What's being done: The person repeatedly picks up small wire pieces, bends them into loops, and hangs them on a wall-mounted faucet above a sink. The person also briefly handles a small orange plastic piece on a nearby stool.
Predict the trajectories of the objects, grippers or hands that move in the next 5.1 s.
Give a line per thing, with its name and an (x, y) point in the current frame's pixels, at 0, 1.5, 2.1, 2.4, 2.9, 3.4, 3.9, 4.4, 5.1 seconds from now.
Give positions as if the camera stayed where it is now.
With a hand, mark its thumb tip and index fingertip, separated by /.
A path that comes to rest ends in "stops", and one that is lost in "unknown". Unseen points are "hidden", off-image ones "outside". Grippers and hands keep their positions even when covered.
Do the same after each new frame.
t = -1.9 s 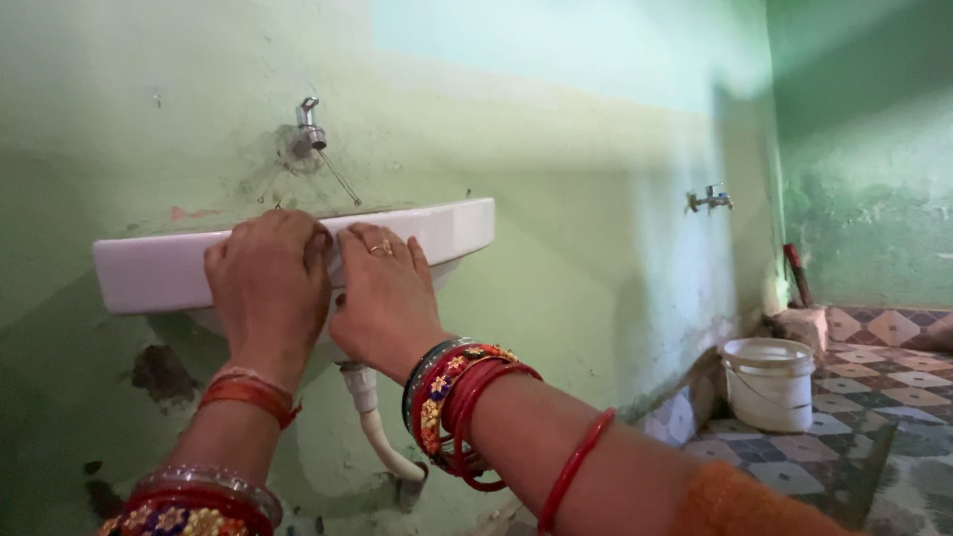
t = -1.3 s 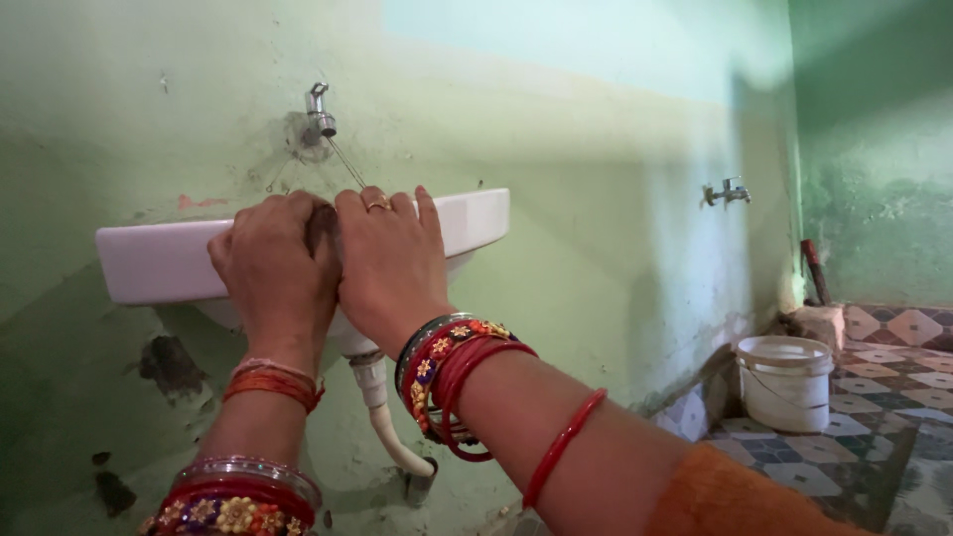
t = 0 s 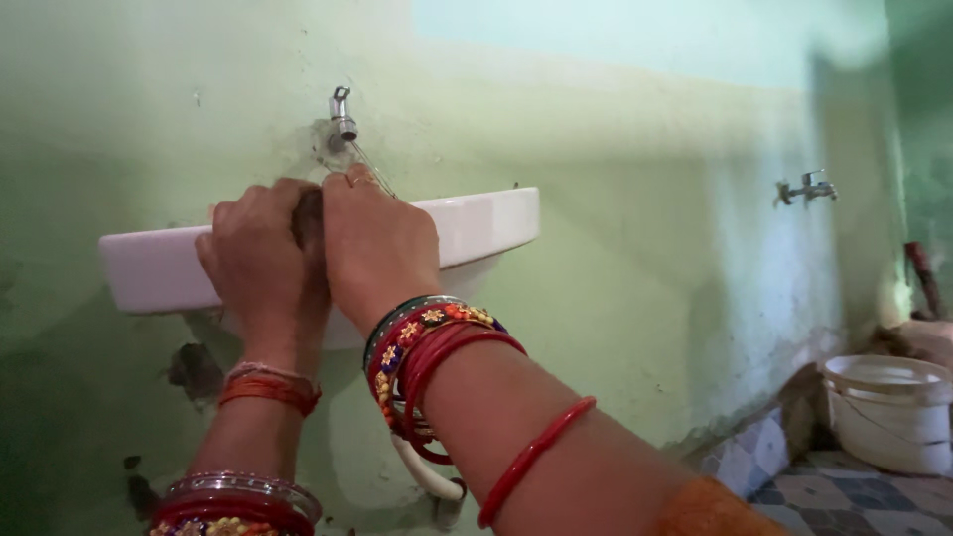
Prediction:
U-shaped metal wire tongue scraper: hidden (307, 167) outside outside outside outside outside outside (256, 96)
left hand: (313, 196)/(316, 196) (286, 163)/(293, 174) outside outside outside outside outside outside (226, 99)/(241, 124)
right hand: (348, 228)/(340, 201) (328, 198)/(340, 201) outside outside outside outside outside outside (291, 56)/(259, 75)

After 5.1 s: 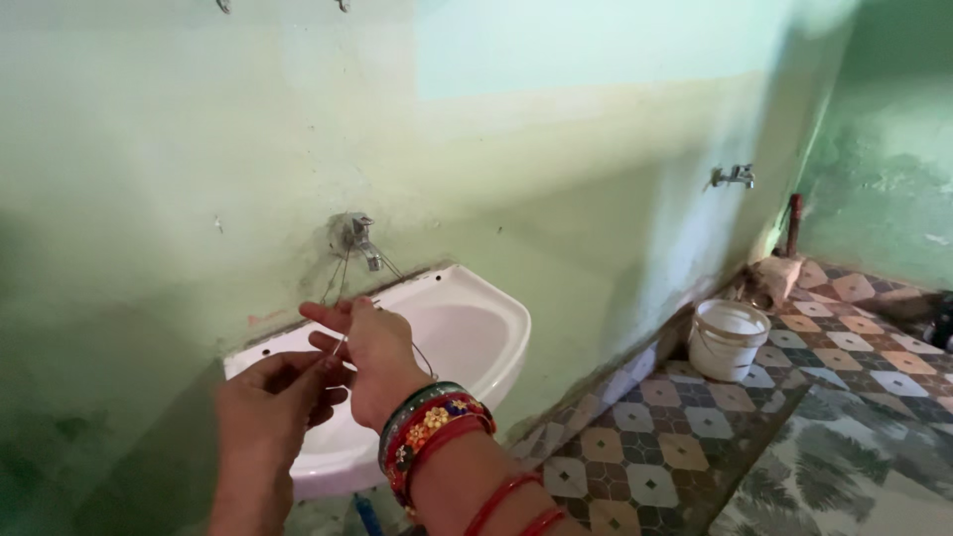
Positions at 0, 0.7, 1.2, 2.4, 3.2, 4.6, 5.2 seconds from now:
U-shaped metal wire tongue scraper: (341, 342) (357, 335) (360, 390) (361, 320) (340, 370) (351, 335) (346, 315)
left hand: (326, 360)/(331, 362) (344, 350)/(348, 347) (347, 334)/(352, 334) (346, 349)/(350, 349) (335, 318)/(342, 315) (351, 363)/(363, 379) (335, 303)/(336, 309)
right hand: (363, 301)/(334, 306) (370, 305)/(347, 305) (340, 316)/(329, 323) (368, 280)/(341, 278) (342, 286)/(315, 290) (362, 299)/(343, 301) (354, 299)/(348, 332)

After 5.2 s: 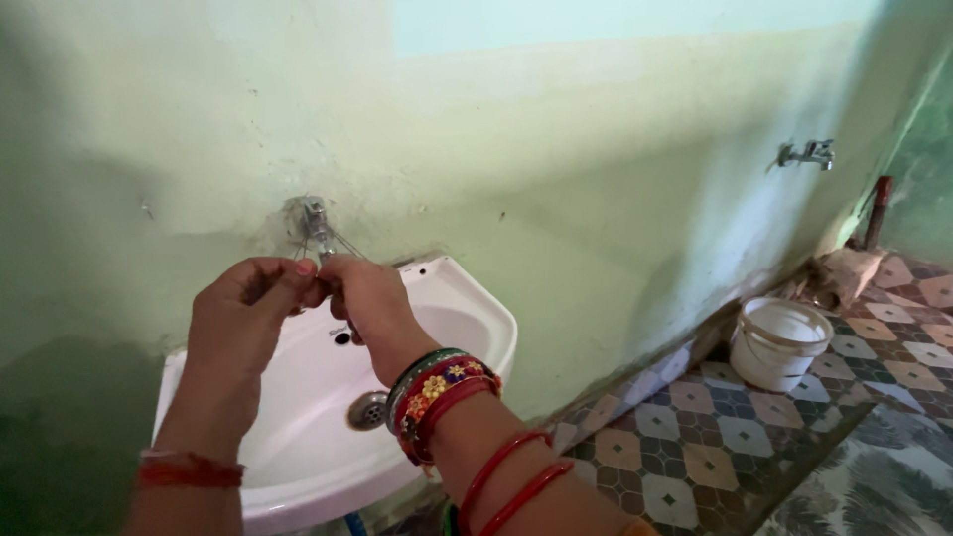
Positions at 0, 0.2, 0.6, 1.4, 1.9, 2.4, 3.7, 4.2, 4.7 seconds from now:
U-shaped metal wire tongue scraper: (317, 280) (309, 272) (331, 324) (336, 373) (363, 387) (339, 365) (360, 327) (376, 329) (380, 315)
chrome faucet lever handle: (314, 210) (314, 210) (314, 210) (318, 241) (320, 233) stops
left hand: (305, 265)/(311, 273) (285, 288)/(301, 299) (285, 281)/(277, 276) (345, 257)/(339, 251) (337, 257)/(324, 267) (351, 318)/(360, 343) (354, 314)/(360, 328) (372, 311)/(369, 331) (356, 307)/(359, 322)
right hand: (327, 263)/(317, 299) (332, 233)/(350, 283) (355, 286)/(336, 315) (350, 336)/(340, 330) (337, 339)/(331, 351) (376, 318)/(373, 325) (371, 328)/(368, 331) (386, 330)/(376, 335) (404, 338)/(423, 337)

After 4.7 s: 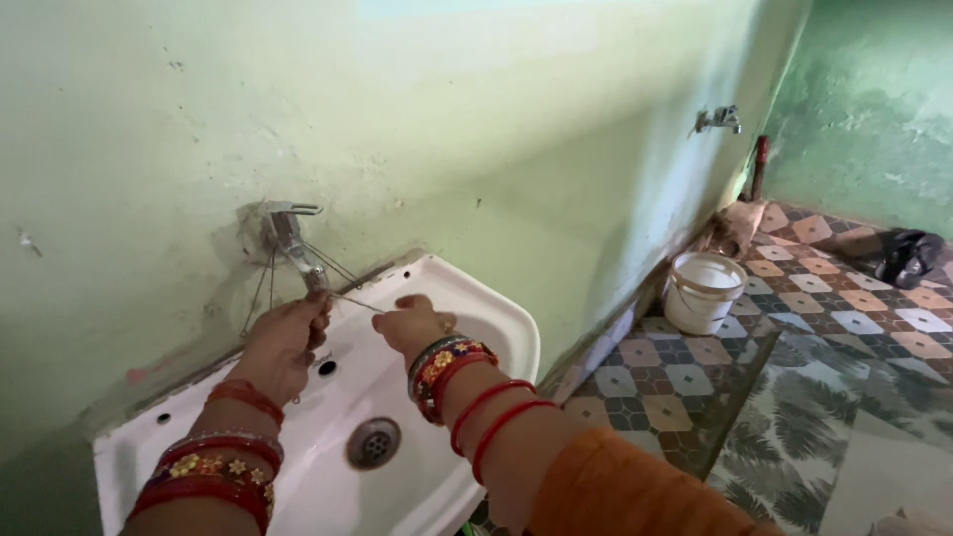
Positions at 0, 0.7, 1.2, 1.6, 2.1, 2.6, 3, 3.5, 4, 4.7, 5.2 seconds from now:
U-shaped metal wire tongue scraper: (351, 301) (322, 383) (363, 382) (328, 336) (337, 351) (330, 381) (329, 332) (333, 340) (341, 378) (317, 364) (316, 373)
left hand: (324, 295)/(330, 311) (343, 303)/(350, 309) (346, 302)/(354, 314) (343, 291)/(342, 317) (344, 297)/(344, 312) (340, 300)/(350, 311) (333, 291)/(340, 308) (334, 288)/(344, 304) (336, 299)/(350, 303) (299, 293)/(297, 298) (301, 304)/(303, 307)
right hand: (381, 321)/(399, 316) (347, 307)/(333, 322) (347, 310)/(339, 321) (331, 310)/(319, 322) (338, 298)/(324, 316) (335, 307)/(323, 319) (337, 311)/(319, 321) (333, 293)/(315, 307) (334, 289)/(320, 313) (310, 293)/(301, 309) (306, 304)/(304, 315)

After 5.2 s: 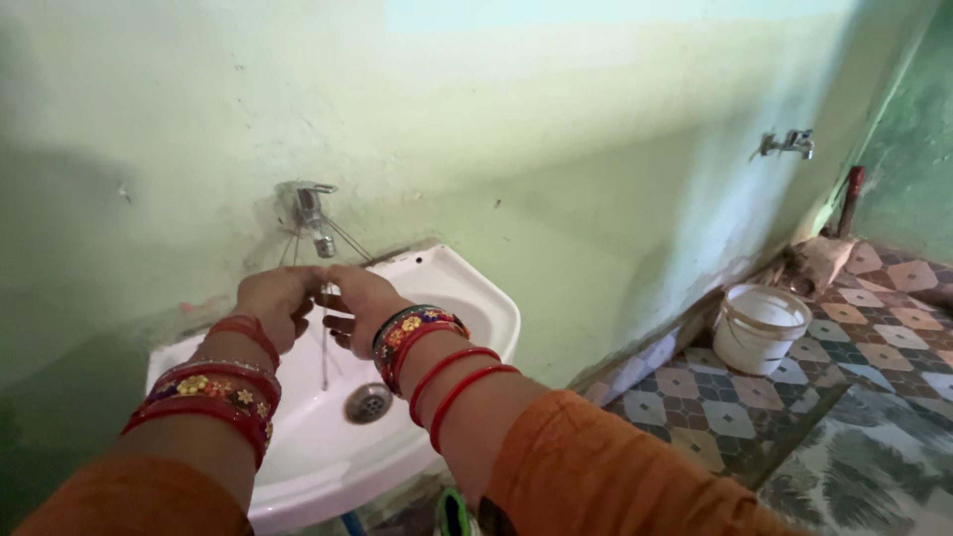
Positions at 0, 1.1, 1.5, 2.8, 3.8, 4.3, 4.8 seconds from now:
U-shaped metal wire tongue scraper: (325, 331) (313, 348) (329, 347) (264, 158) (276, 222) (280, 230) (270, 230)
chrome faucet lever handle: (316, 189) (333, 211) (312, 212) (291, 185) stops
left hand: (320, 272)/(322, 275) (364, 206)/(363, 202) (333, 184)/(346, 209) (262, 192)/(260, 185) (293, 247)/(295, 241) (290, 247)/(294, 241) (286, 235)/(287, 230)
right hand: (320, 268)/(318, 279) (324, 299)/(315, 296) (334, 292)/(329, 287) (316, 245)/(343, 173) (321, 294)/(314, 216) (319, 297)/(313, 219) (320, 287)/(318, 224)

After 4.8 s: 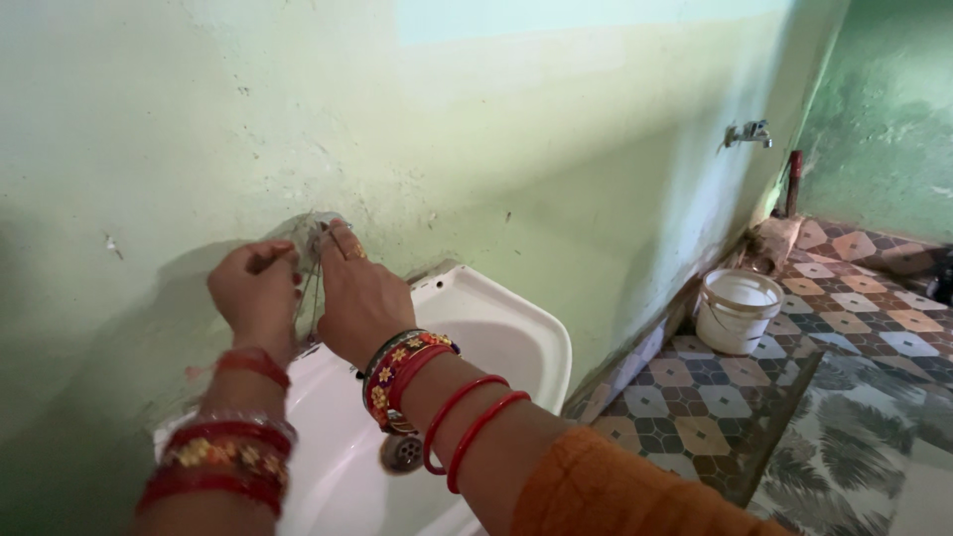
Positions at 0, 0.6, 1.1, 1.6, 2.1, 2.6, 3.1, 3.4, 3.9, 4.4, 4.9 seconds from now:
U-shaped metal wire tongue scraper: (308, 253) (361, 232) stops
left hand: (290, 253)/(290, 247) (313, 277)/(312, 269) (294, 272)/(303, 250) (302, 269)/(314, 253) (304, 269)/(311, 257) (309, 268)/(312, 261) (307, 275)/(313, 246) (308, 278)/(312, 252) (307, 284)/(317, 258) (308, 295)/(315, 270) (306, 299)/(310, 270)
right hand: (341, 308)/(331, 240) (329, 282)/(319, 278) (316, 269)/(310, 263) (314, 266)/(316, 264) (313, 265)/(316, 271) (319, 270)/(325, 279) (322, 272)/(324, 259) (321, 276)/(321, 271) (322, 275)/(328, 277) (322, 286)/(325, 288) (320, 289)/(323, 285)

